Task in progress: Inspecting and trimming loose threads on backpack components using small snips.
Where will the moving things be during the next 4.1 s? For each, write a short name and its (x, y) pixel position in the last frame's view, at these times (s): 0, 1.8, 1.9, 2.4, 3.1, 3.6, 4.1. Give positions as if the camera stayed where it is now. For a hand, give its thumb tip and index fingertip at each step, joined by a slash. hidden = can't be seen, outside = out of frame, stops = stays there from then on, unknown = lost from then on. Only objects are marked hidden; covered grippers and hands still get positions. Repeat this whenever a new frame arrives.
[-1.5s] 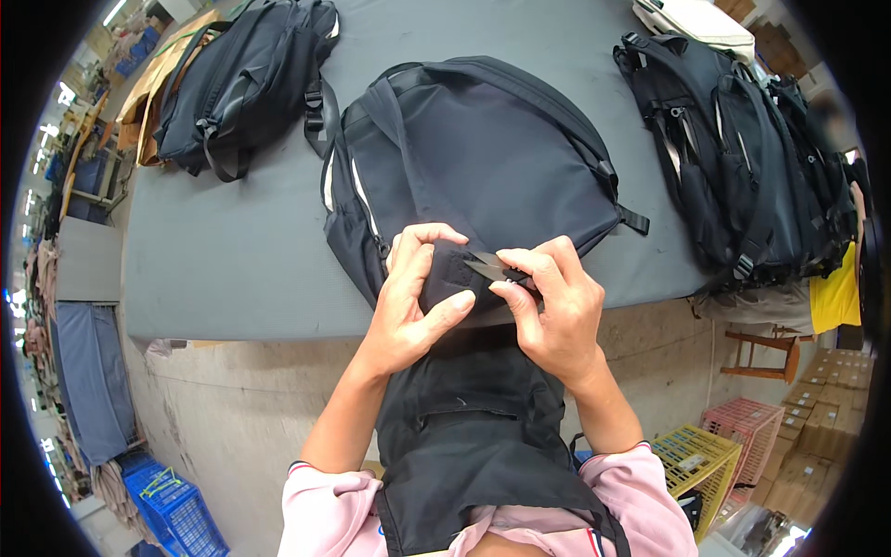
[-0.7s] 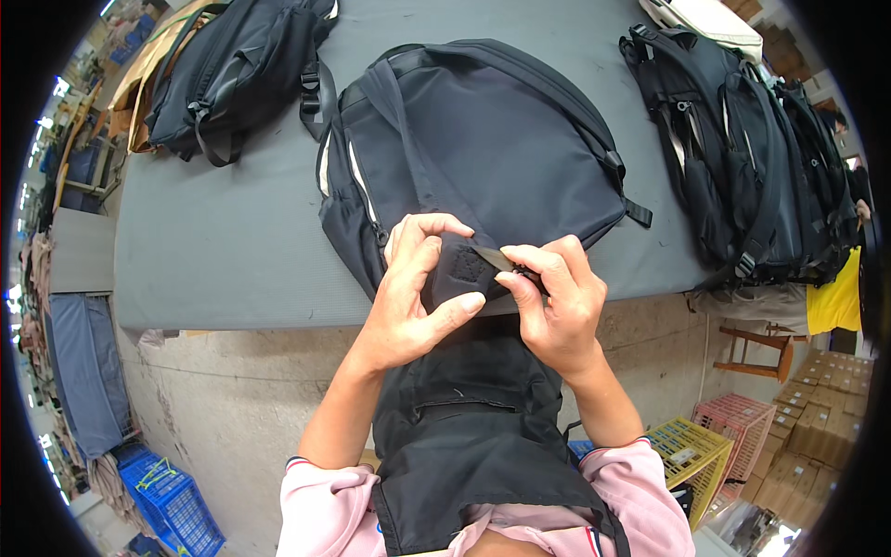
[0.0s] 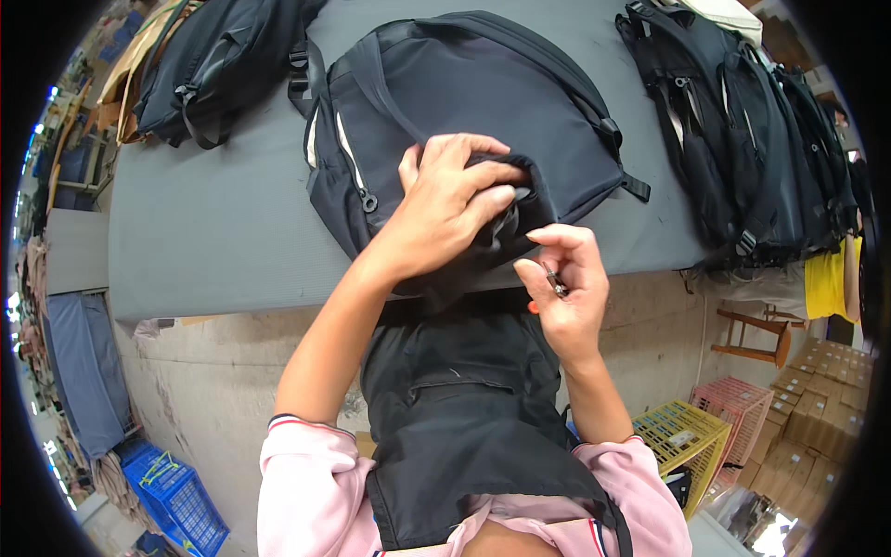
dark navy backpack: (466, 128) (458, 144) (459, 151) (463, 158) (470, 162) (471, 164) (495, 141)
small thread snips with orange cord: (554, 281) (502, 229) (492, 244) (513, 343) (514, 328) (498, 346) (509, 336)
left hand: (505, 197)/(513, 179) (440, 364)/(441, 350) (435, 359)/(431, 356) (423, 337)/(427, 331) (440, 332)/(446, 329) (446, 337)/(453, 335) (462, 326)/(464, 333)
right hand: (510, 266)/(533, 241) (463, 231)/(468, 229) (459, 241)/(468, 238) (473, 346)/(481, 323) (493, 337)/(509, 308) (482, 348)/(493, 327) (490, 344)/(501, 321)

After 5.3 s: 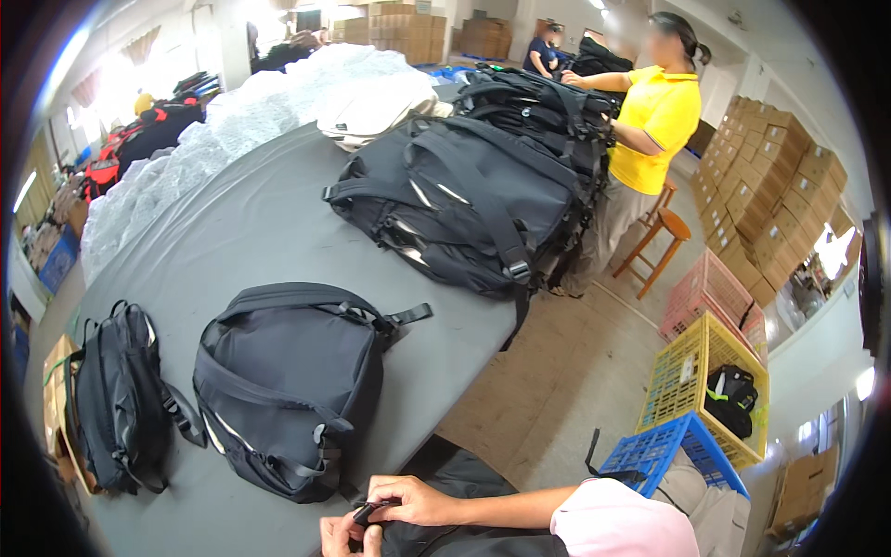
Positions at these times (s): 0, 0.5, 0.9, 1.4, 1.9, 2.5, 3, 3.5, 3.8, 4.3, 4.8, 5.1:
dark navy backpack: (292, 383) (285, 396) (293, 426) (298, 431) (304, 431) (302, 430) (284, 422) (269, 413) (269, 407) (295, 431) (305, 424) (304, 429)
small thread snips with orange cord: (370, 510) (399, 482) (395, 502) (395, 501) (399, 500) (402, 501) (402, 501) (393, 499) (354, 442) (413, 474) (441, 437) (474, 385)
left hand: (377, 525)/(361, 512) (343, 487)/(346, 481) (345, 497)/(347, 487) (357, 502)/(358, 490) (361, 498)/(363, 489) (359, 498)/(364, 492) (365, 526)/(371, 515) (263, 480)/(252, 462) (288, 475)/(279, 462) (358, 457)/(342, 459) (365, 440)/(361, 461) (370, 445)/(360, 468)
right hand: (371, 519)/(375, 512) (389, 498)/(381, 473) (400, 508)/(384, 496) (404, 505)/(384, 494) (405, 505)/(390, 495) (409, 505)/(393, 496) (402, 511)/(385, 496) (377, 507)/(351, 498) (352, 448)/(319, 420) (390, 465)/(374, 447) (423, 444)/(406, 432) (458, 374)/(441, 369)

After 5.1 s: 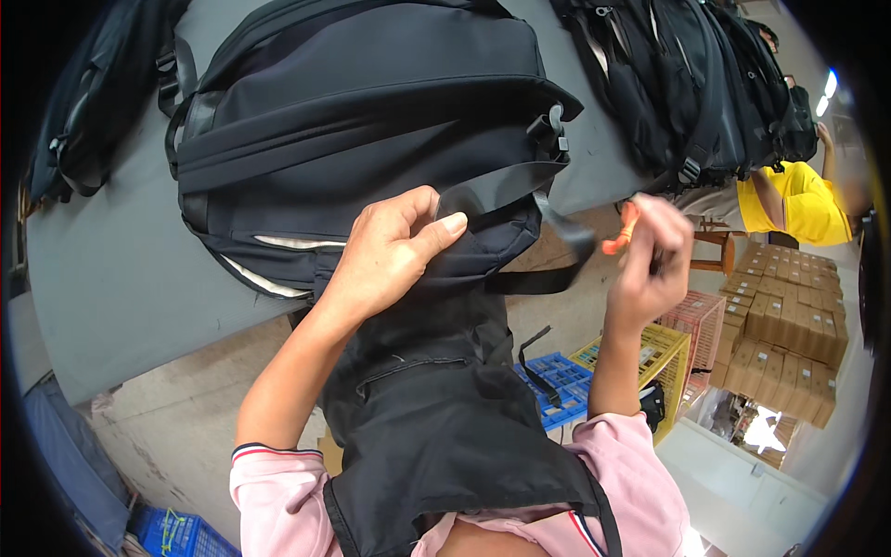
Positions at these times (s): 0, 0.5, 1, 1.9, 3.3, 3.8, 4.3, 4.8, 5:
small thread snips with orange cord: (649, 251) (527, 266) (525, 262) (496, 240) (498, 243) (496, 245) (499, 242) (525, 220) (505, 241)
left hand: (460, 219)/(417, 240) (431, 212)/(390, 175) (433, 247)/(437, 226) (433, 253)/(436, 248) (438, 260)/(440, 266) (442, 261)/(442, 269) (444, 258)/(444, 265) stops
right hand: (633, 221)/(634, 203) (479, 243)/(498, 232) (467, 239)/(491, 237) (512, 253)/(505, 223) (515, 252)/(512, 229) (522, 243)/(517, 233) (519, 249)/(516, 228) (528, 234)/(524, 205) (522, 248)/(518, 225)

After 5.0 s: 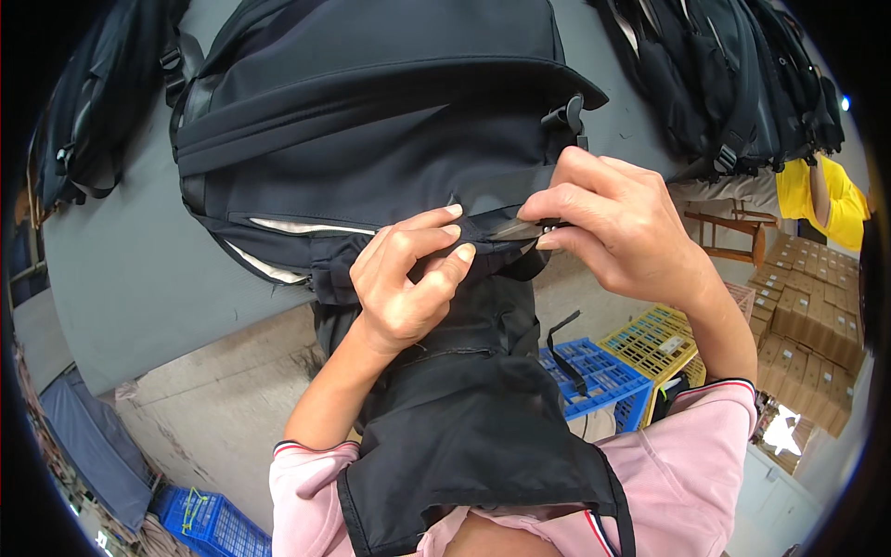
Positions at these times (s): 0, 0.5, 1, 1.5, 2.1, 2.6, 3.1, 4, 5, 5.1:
dark navy backpack: (379, 123) (381, 120) (381, 122) (383, 123) (381, 123) (386, 119) (400, 133) (392, 183) (399, 188) (402, 187)
small thread snips with orange cord: (533, 228) (528, 214) (504, 266) (584, 236) (537, 253) (557, 259) (637, 214) (555, 144) (571, 137) (575, 136)
left hand: (460, 242)/(464, 250) (466, 242)/(466, 251) (472, 248)/(465, 256) (471, 249)/(476, 254) (472, 253)/(473, 256) (464, 243)/(472, 250) (451, 345)/(473, 328) (506, 83)/(487, 94) (513, 102)/(512, 95) (517, 101)/(516, 89)
right hand: (552, 236)/(548, 211) (545, 225)/(536, 199) (512, 251)/(499, 235) (547, 250)/(566, 236) (544, 268)/(550, 244) (549, 264)/(558, 242) (597, 197)/(609, 178) (518, 154)/(519, 130) (585, 152)/(578, 121) (591, 151)/(579, 115)

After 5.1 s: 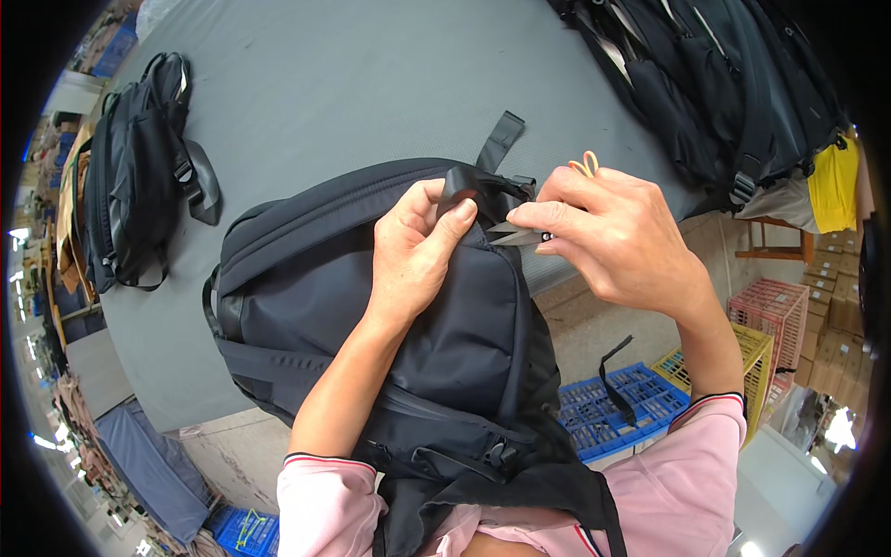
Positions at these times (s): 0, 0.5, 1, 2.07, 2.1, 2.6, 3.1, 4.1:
small thread snips with orange cord: (529, 235) (507, 241) (532, 213) (492, 240) (492, 238) (506, 239) (498, 238) (523, 234)
left hand: (470, 205)/(472, 188) (473, 205)/(471, 184) (465, 202)/(470, 175) (465, 199)/(468, 172) (465, 199)/(468, 172) (466, 198)/(468, 170) (466, 198)/(468, 171) (461, 196)/(462, 167)
right hand: (552, 243)/(527, 216) (541, 252)/(537, 235) (531, 241)/(511, 203) (531, 262)/(511, 231) (529, 262)/(510, 231) (545, 253)/(520, 225) (536, 258)/(520, 229) (540, 245)/(528, 217)

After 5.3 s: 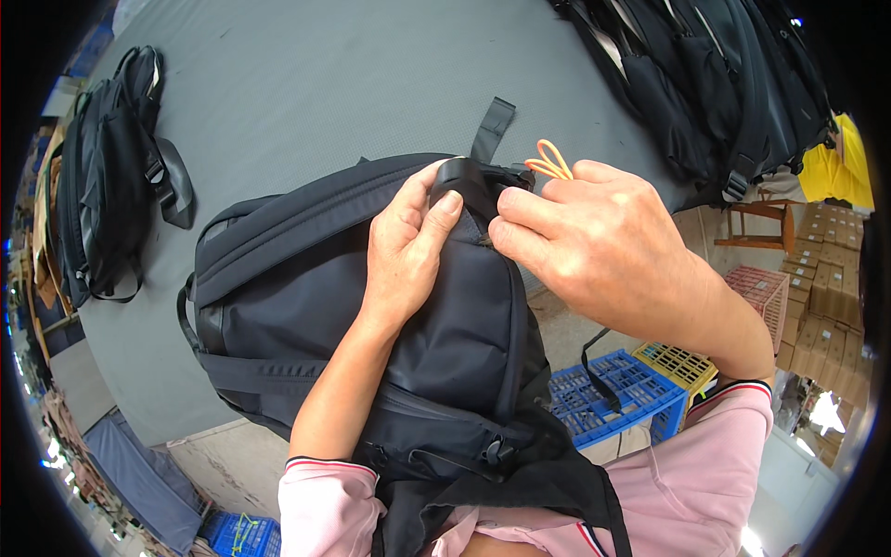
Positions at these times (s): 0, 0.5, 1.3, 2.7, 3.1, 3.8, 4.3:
small thread snips with orange cord: (494, 241) (531, 204) (557, 191) (502, 245) (487, 246) (483, 242) (502, 244)
left hand: (457, 192)/(456, 161) (452, 190)/(452, 157) (460, 197)/(435, 147) (470, 283)/(452, 249) stops
right hand: (539, 251)/(521, 231) (526, 226)/(514, 190) (513, 220)/(528, 215) (529, 248)/(510, 225) (526, 249)/(499, 237) (523, 237)/(493, 232) (530, 244)/(502, 227)

